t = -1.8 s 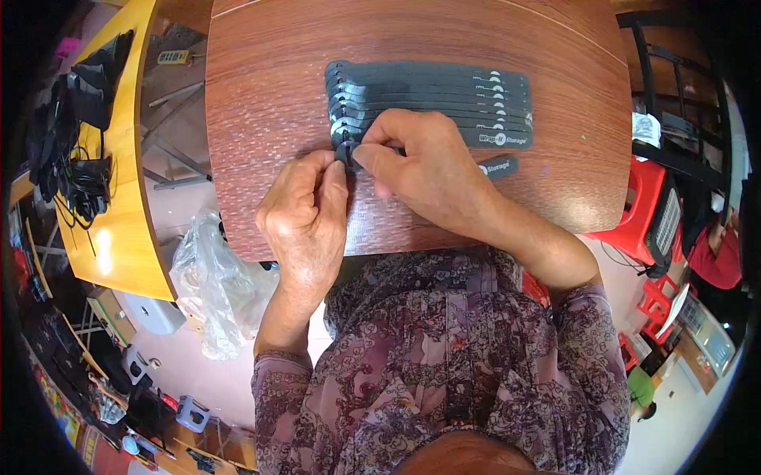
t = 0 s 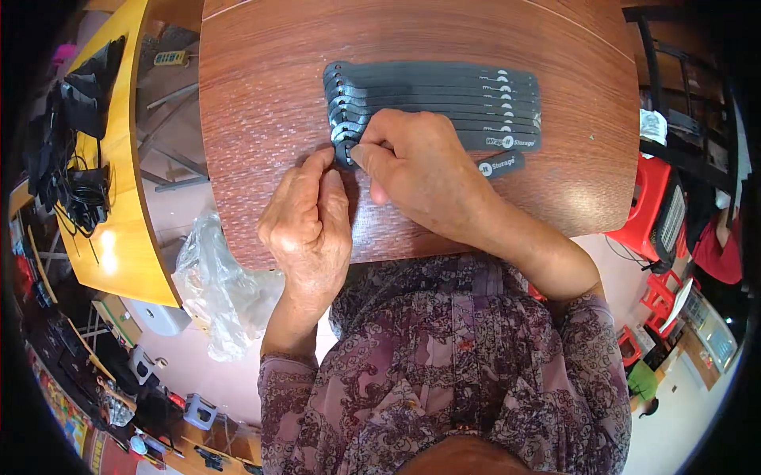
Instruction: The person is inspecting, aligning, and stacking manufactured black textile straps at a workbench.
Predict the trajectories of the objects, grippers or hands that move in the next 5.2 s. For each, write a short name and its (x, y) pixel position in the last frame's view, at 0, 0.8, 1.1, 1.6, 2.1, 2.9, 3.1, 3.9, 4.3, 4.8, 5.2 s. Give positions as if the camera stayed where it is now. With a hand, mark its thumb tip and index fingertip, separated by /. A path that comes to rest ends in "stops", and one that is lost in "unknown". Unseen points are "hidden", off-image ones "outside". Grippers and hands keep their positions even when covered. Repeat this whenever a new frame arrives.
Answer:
single black strap with logo: (487, 167) (488, 168) (487, 169) (497, 192) (469, 154) (481, 150) (481, 149) (469, 149) (480, 148) (476, 149) (478, 142)
left hand: (327, 173)/(328, 153) (336, 158)/(328, 149) (334, 155)/(325, 151) (325, 148)/(315, 149) (319, 151)/(310, 153) (315, 153)/(307, 152) (313, 155)/(307, 154) unknown
right hand: (364, 145)/(373, 155) (366, 143)/(372, 154) (365, 144)/(371, 155) (362, 165)/(380, 163) (523, 159)/(523, 149) (525, 157)/(534, 132) (523, 157)/(534, 132) (524, 153)/(533, 132) (524, 150)/(537, 139) (528, 149)/(541, 144) (488, 167)/(522, 113)

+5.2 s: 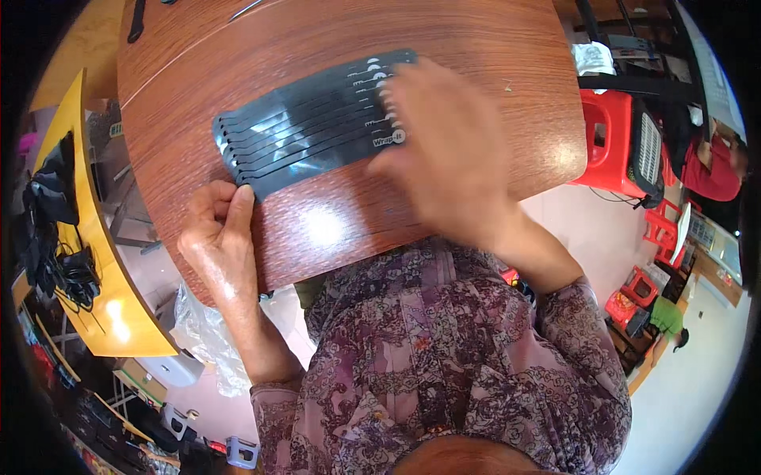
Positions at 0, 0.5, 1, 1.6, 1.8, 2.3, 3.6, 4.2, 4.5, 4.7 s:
left hand: (241, 192)/(236, 195) (241, 184)/(234, 190) (288, 164)/(284, 149) (303, 161)/(302, 145) (298, 165)/(300, 150) (301, 176)/(301, 156) (294, 192)/(300, 138) (293, 193)/(303, 138) (295, 191)/(298, 139) (295, 198)/(298, 153)
right hand: (380, 167)/(391, 103) (425, 165)/(442, 81) (438, 122)/(437, 93) (398, 137)/(389, 117) (383, 146)/(372, 123) (387, 153)/(374, 130) (384, 174)/(371, 145) (387, 174)/(371, 145) (389, 174)/(373, 143) (393, 170)/(383, 143)

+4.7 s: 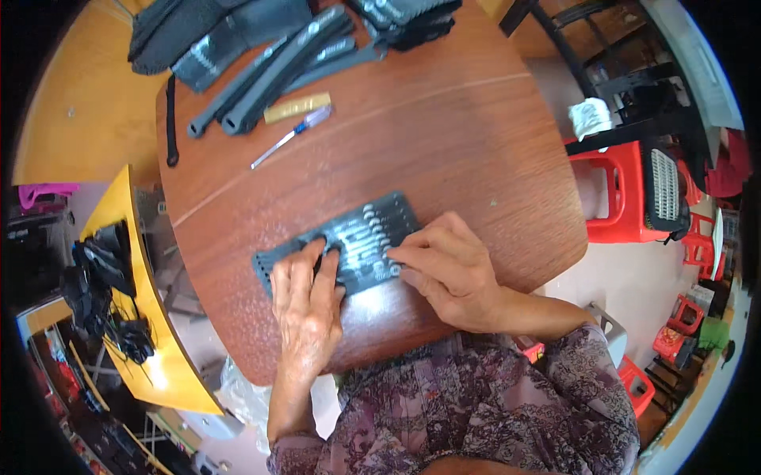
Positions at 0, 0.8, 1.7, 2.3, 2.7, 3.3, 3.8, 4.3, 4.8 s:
flat tan wooden stick: (297, 108) (300, 98) (405, 213) (409, 209) (370, 234) (293, 254) (367, 181) (400, 203) (294, 259)
left hand: (332, 293)/(331, 259) (318, 280)/(308, 261) (281, 288)/(269, 275) (289, 286)/(274, 270) (293, 288)/(272, 269) (292, 278)/(271, 260) (280, 271)/(259, 257) (276, 274)/(262, 254) (284, 274)/(268, 252)
right hand: (409, 271)/(397, 252) (310, 92)/(316, 84) (408, 202)/(417, 205) (421, 199)/(424, 197) (381, 224)/(399, 220) (296, 236)/(318, 239) (374, 173)/(387, 170) (404, 192)/(417, 198) (296, 250)/(317, 253)

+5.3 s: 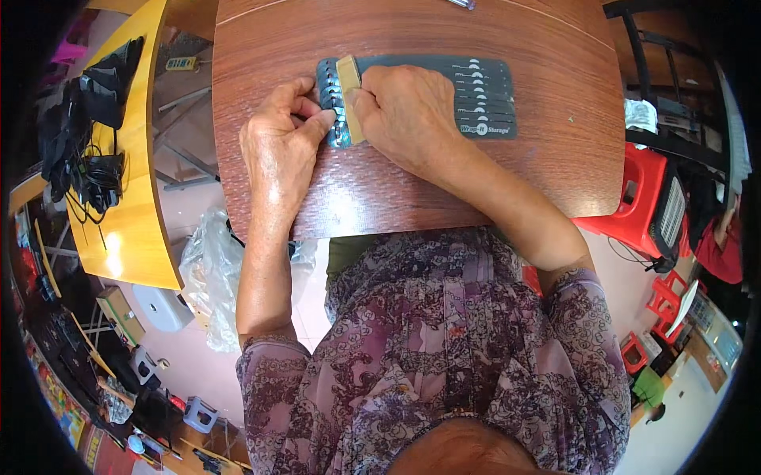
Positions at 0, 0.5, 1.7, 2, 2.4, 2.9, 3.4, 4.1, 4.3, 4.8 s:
sheet of overlapping black straps: (419, 97) (419, 97) (421, 98) (422, 99) (425, 98) (473, 90) (645, 137) (570, 144) (556, 110) (530, 62)
flat tan wooden stick: (353, 100) (360, 99) (530, 58) (525, 58) (526, 58) (519, 57) (533, 48) stops
left hand: (326, 117)/(314, 86) (331, 111)/(318, 84) (317, 103)/(304, 112) (303, 98)/(293, 109) (313, 99)/(302, 114) (304, 76)/(285, 72) (494, 68)/(462, 50) (600, 84)/(611, 85) (642, 14)/outside (423, 11)/outside
right hand: (356, 94)/(378, 104) (372, 88)/(392, 96) (536, 56)/(538, 70) (535, 54)/(533, 67) (535, 54)/(532, 65) (527, 62)/(526, 63) (548, 51)/(544, 67) (505, 101)/(478, 44) (528, 102)/(514, 19) (552, 110)/(552, 92)

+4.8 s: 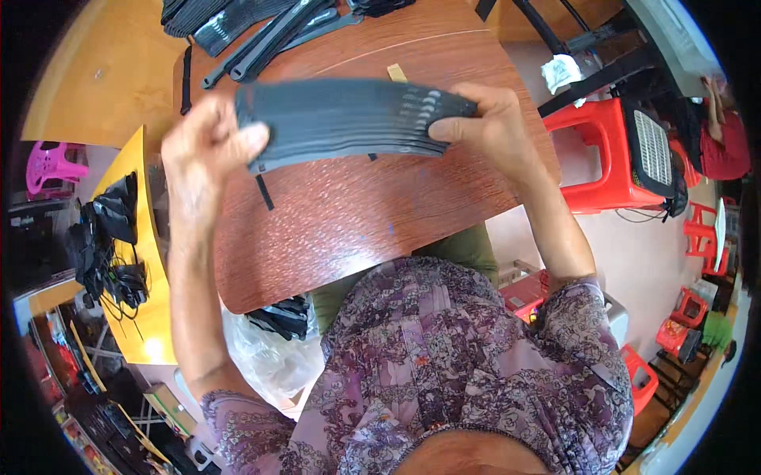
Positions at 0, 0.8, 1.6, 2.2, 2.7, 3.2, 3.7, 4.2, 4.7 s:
sheet of overlapping black straps: (351, 119) (337, 156) (327, 164) (329, 178) (312, 179) (305, 193) (307, 195) (309, 192) (331, 199)
left hand: (267, 129)/(236, 132) (284, 183)/(274, 157) (274, 203)/(257, 177) (285, 220)/(265, 194) (276, 228)/(257, 204) (291, 219)/(288, 201) (290, 222)/(290, 199) (290, 220)/(292, 198) (245, 241)/(250, 221)
right hand: (434, 132)/(428, 116) (403, 128)/(393, 118) (394, 178)/(388, 166) (393, 187)/(387, 185) (381, 189)/(375, 187) (368, 213)/(362, 206) (382, 201)/(369, 204) (392, 183)/(370, 200) (403, 188)/(394, 202)

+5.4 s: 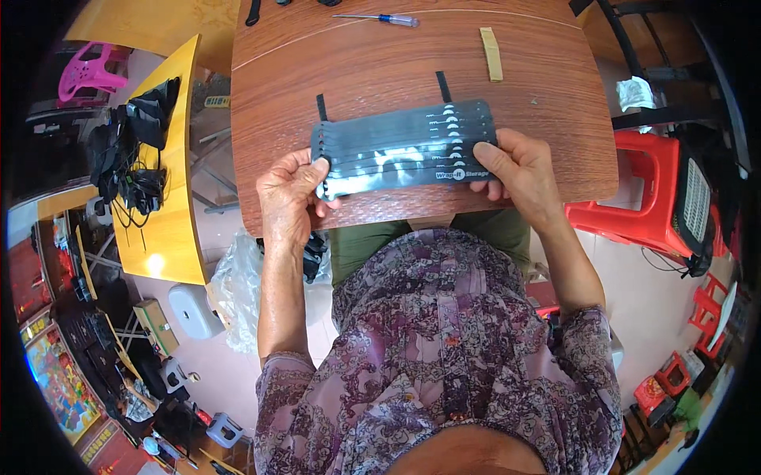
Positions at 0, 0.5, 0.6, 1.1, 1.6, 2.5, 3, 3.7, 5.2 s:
sheet of overlapping black straps: (404, 148) (425, 157) (425, 159) (407, 157) (430, 152) (429, 151) (431, 153) (432, 152) (418, 151)
flat tan wooden stick: (491, 53) (491, 53) (493, 53) (406, 158) (371, 162) (372, 158) (369, 161) (377, 162) (518, 48)
left hand: (323, 156)/(325, 157) (351, 159)/(348, 163) (351, 160)/(349, 164) (347, 158)/(351, 163) (355, 167)/(361, 158) (357, 164)/(360, 148) (354, 171)/(353, 149) (355, 171)/(351, 148) (348, 171)/(341, 147)
right hand: (478, 144)/(473, 157) (491, 51)/(516, 56) (487, 48)/(509, 54) (407, 145)/(419, 158) (378, 150)/(389, 163) (384, 141)/(393, 152) (378, 146)/(393, 158) (385, 152)/(391, 163) (490, 156)/(506, 157)

